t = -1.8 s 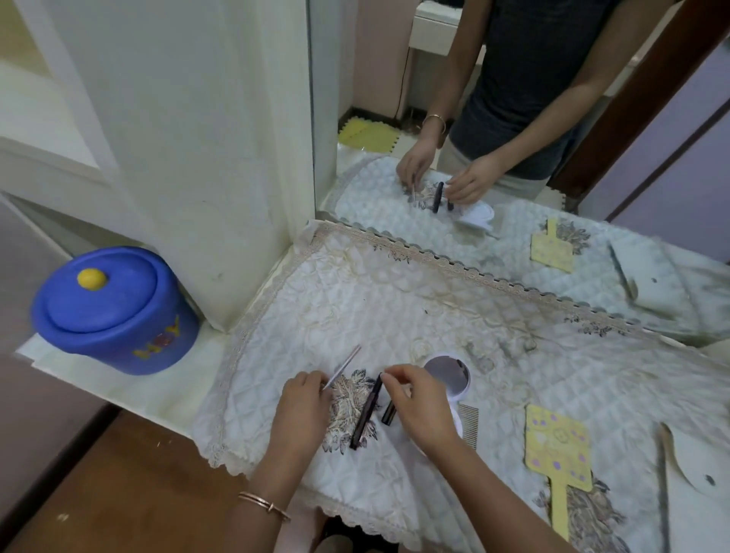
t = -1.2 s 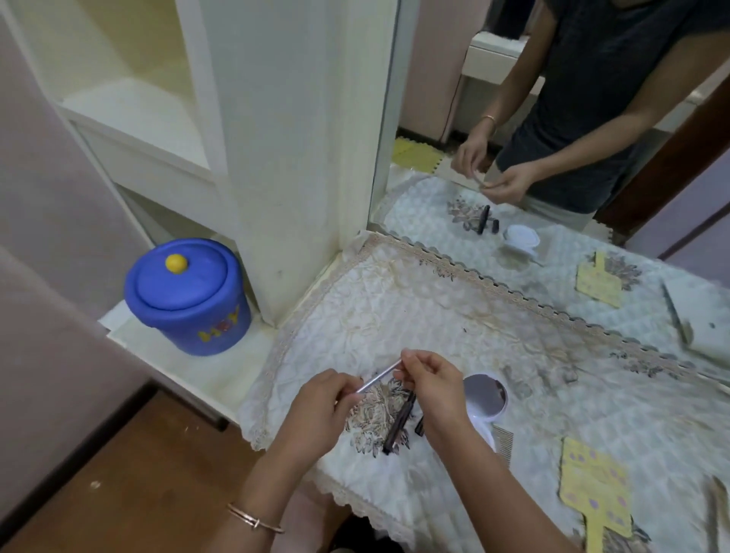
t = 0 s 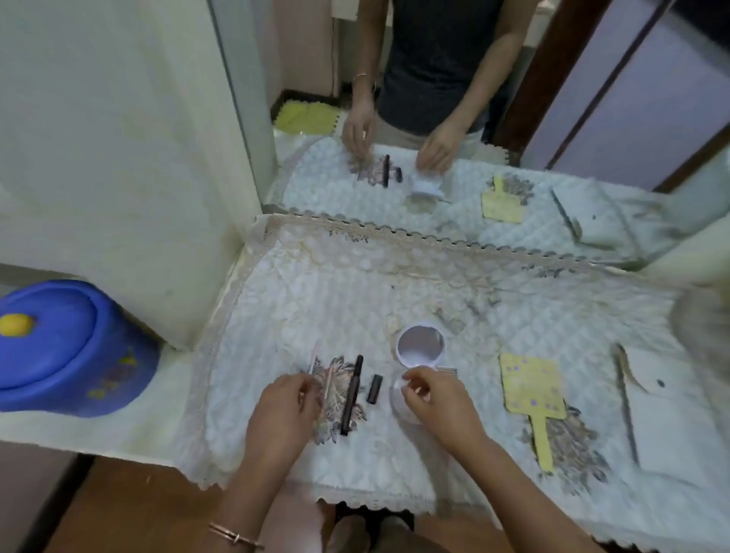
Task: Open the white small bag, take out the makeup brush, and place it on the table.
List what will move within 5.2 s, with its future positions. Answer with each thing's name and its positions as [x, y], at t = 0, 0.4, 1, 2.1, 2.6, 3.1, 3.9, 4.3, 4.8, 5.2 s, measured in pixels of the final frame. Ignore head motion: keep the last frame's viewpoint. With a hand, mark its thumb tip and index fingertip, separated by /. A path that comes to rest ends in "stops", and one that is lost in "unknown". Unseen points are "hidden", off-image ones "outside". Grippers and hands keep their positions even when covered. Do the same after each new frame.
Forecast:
white snap pouch: [665, 413] [665, 413] [688, 420] [690, 439] [676, 467] [500, 449] [481, 423] [505, 438] [516, 456] [473, 446]
slim gold-tipped makeup brush: hidden hidden hidden hidden hidden [598, 392] [549, 396] stops
silver makeup brush with small head: hidden hidden hidden hidden hidden [586, 388] [543, 391] stops
silver makeup brush with wide head: hidden hidden hidden hidden hidden hidden hidden hidden [570, 408] [547, 364]
left hand: [312, 381]/[318, 379] [473, 421]/[480, 411] [662, 441]/[625, 391] [686, 414]/[673, 405] [677, 438]/[666, 419] [478, 411]/[479, 413] [487, 394]/[490, 384] [529, 413]/[515, 400] [544, 428]/[533, 417] [487, 420]/[475, 409]
right hand: [405, 385]/[400, 375] [575, 468]/[568, 456] [699, 420]/[687, 387] [679, 369]/[695, 373] [659, 406]/[685, 406] [595, 338]/[612, 340] [497, 371]/[491, 360] [529, 394]/[527, 382] [558, 373]/[567, 382] [562, 325]/[581, 324]

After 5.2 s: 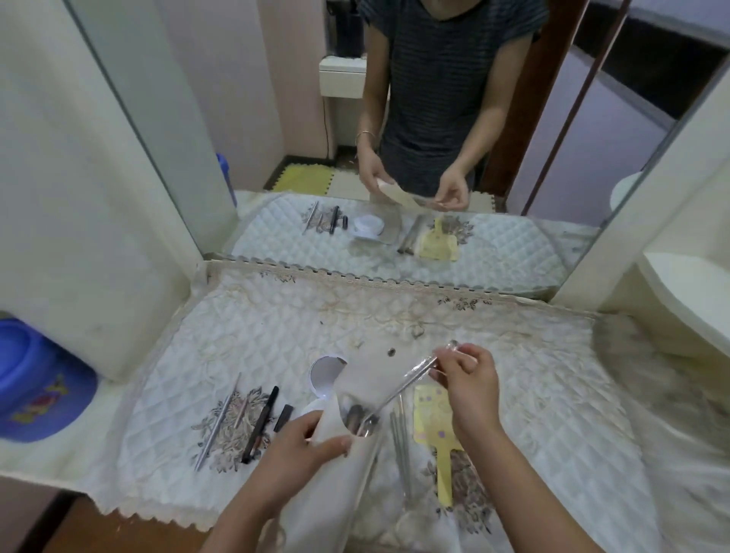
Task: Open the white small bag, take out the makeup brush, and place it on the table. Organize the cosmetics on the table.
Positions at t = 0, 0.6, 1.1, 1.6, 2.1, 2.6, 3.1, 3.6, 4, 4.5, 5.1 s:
white snap pouch: [336, 468] [330, 464] [405, 480] [473, 491] [519, 463] [520, 463] [528, 465] [536, 464] stops
white comb: [369, 433] [369, 433] [369, 433] [369, 433] [369, 433] [369, 433] [369, 433] [365, 419] [358, 413] stops
yellow hand mirror: [439, 424] [439, 424] [439, 424] [439, 424] [444, 420] [456, 420] [456, 425] stops
slim gold-tipped makeup brush: [398, 450] [398, 450] [398, 450] [398, 450] [398, 450] [398, 450] [398, 450] [394, 408] [383, 421] [395, 427] [394, 416]
silver makeup brush with small head: [405, 445] [405, 445] [405, 445] [405, 445] [405, 445] [405, 445] [405, 445] [405, 408] [391, 416] [411, 426] [407, 430]
silver makeup brush with wide head: [407, 384] [418, 412] [418, 412] [418, 412] [418, 412] [418, 412] [418, 412] [418, 412] [399, 414] [418, 421] [421, 417]
left hand: [352, 440]/[347, 431] [340, 438]/[341, 429] [403, 405]/[432, 429] [485, 449]/[488, 439] [468, 468]/[454, 409] [482, 471]/[468, 414] [485, 473]/[470, 416] [412, 475]/[397, 443] [394, 490]/[379, 458] [402, 523]/[400, 457] [409, 487]/[401, 445]
right hand: [437, 348]/[452, 347] [376, 364]/[383, 340] [422, 447]/[415, 432] [485, 450]/[483, 441] [523, 427]/[549, 404] [515, 442]/[527, 407] [496, 459]/[508, 416] [458, 455]/[464, 426] [397, 442]/[398, 425] [417, 453]/[423, 432] [419, 441]/[415, 416]

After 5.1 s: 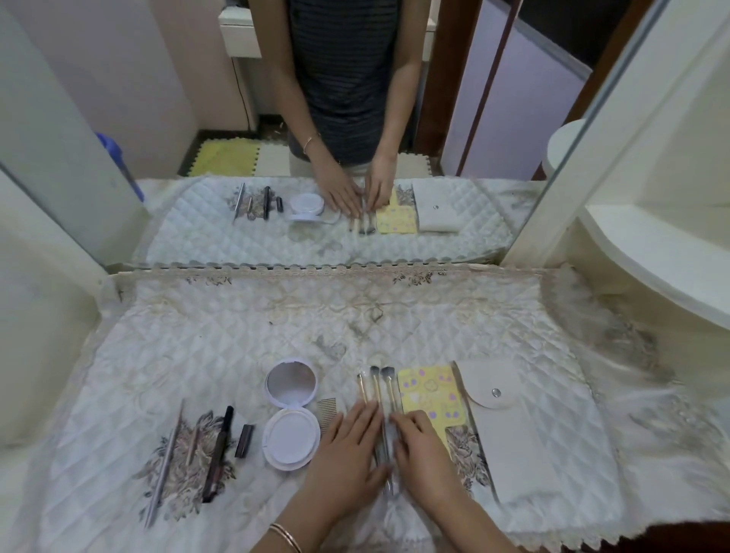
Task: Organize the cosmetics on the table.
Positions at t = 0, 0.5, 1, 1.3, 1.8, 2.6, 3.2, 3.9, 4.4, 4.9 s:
thin silver makeup pencil: [165, 464] [165, 464] [165, 464] [165, 464] [165, 464] [165, 464] [165, 464] [211, 448] [249, 444] [248, 452]
black eyeliner pen: [218, 454] [218, 454] [218, 454] [218, 454] [220, 447] [257, 441] [253, 450] [238, 461] [261, 449] [266, 451]
short dark pen cap: [244, 440] [244, 440] [244, 440] [244, 440] [244, 440] [269, 443] [270, 441] stops
white comb: [330, 416] [331, 420] [343, 426] [354, 429] [343, 429] stops
silver makeup brush with small head: [382, 424] [381, 408] [379, 418] stops
left hand: [392, 481]/[377, 436] [375, 458]/[356, 401] [364, 449]/[350, 406] [362, 444]/[348, 401] [232, 460]/[213, 428] [267, 454]/[259, 421] [215, 449]/[215, 428] [215, 447]/[219, 422] [251, 446]/[254, 420] [264, 447]/[264, 417]
right hand: [395, 431]/[387, 404] [380, 445]/[372, 409] [376, 444]/[368, 408] [369, 443]/[366, 405] [279, 465]/[293, 402] [276, 467]/[285, 412] [261, 458]/[269, 404] [231, 460]/[229, 432] [274, 460]/[273, 424] [276, 455]/[278, 420]

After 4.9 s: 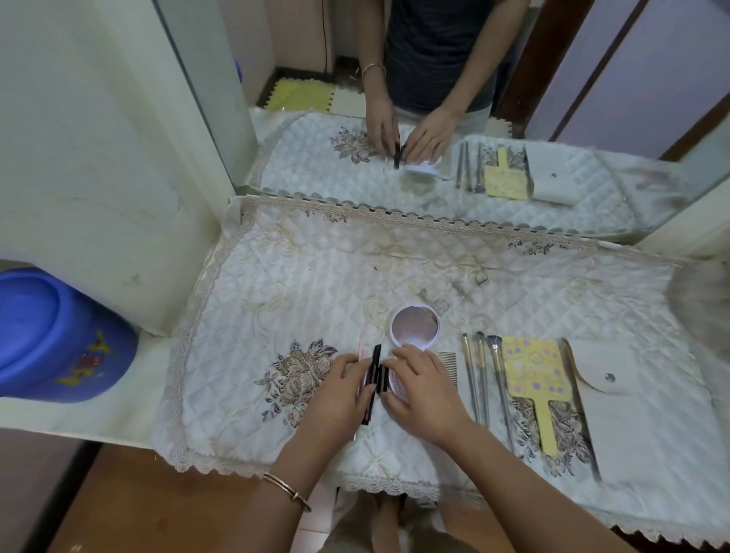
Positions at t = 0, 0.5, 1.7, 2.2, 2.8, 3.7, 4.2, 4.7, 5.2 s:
white snap pouch: [614, 410] [614, 410] [614, 410] [614, 410] [609, 410] [598, 413] [595, 413] [602, 415] [602, 415]
thin silver makeup pencil: [358, 382] hidden [393, 386] [393, 386] [393, 386] [393, 386] [393, 386] [393, 386] [375, 388]
black eyeliner pen: [372, 384] [373, 375] [406, 382] [406, 382] [406, 382] [406, 382] [406, 382] [406, 382] [380, 385]
white comb: [452, 376] hidden [463, 390] [469, 386] [469, 386] [469, 386] [469, 386] [469, 386] [454, 385]
slim gold-tipped makeup brush: [471, 381] [471, 381] [471, 381] [472, 374] [475, 366] [475, 373] stops
silver makeup brush with small head: [484, 381] [484, 381] [484, 381] [484, 381] [487, 364] [486, 371] stops
silver makeup brush with wide head: [502, 385] [502, 385] [503, 369] [501, 389] [500, 365] [501, 372] stops
left hand: [373, 381]/[371, 354] [387, 388]/[383, 353] [467, 414]/[462, 366] [490, 418]/[488, 369] [537, 422]/[532, 371] [550, 427]/[539, 373] [545, 414]/[529, 361] [454, 390]/[409, 373] [396, 398]/[380, 354]
right hand: [383, 390]/[384, 359] [411, 408]/[422, 361] [486, 400]/[489, 366] [520, 396]/[525, 364] [575, 400]/[618, 371] [581, 398]/[608, 372] [578, 393]/[601, 364] [508, 389]/[520, 356] [448, 404]/[459, 369]

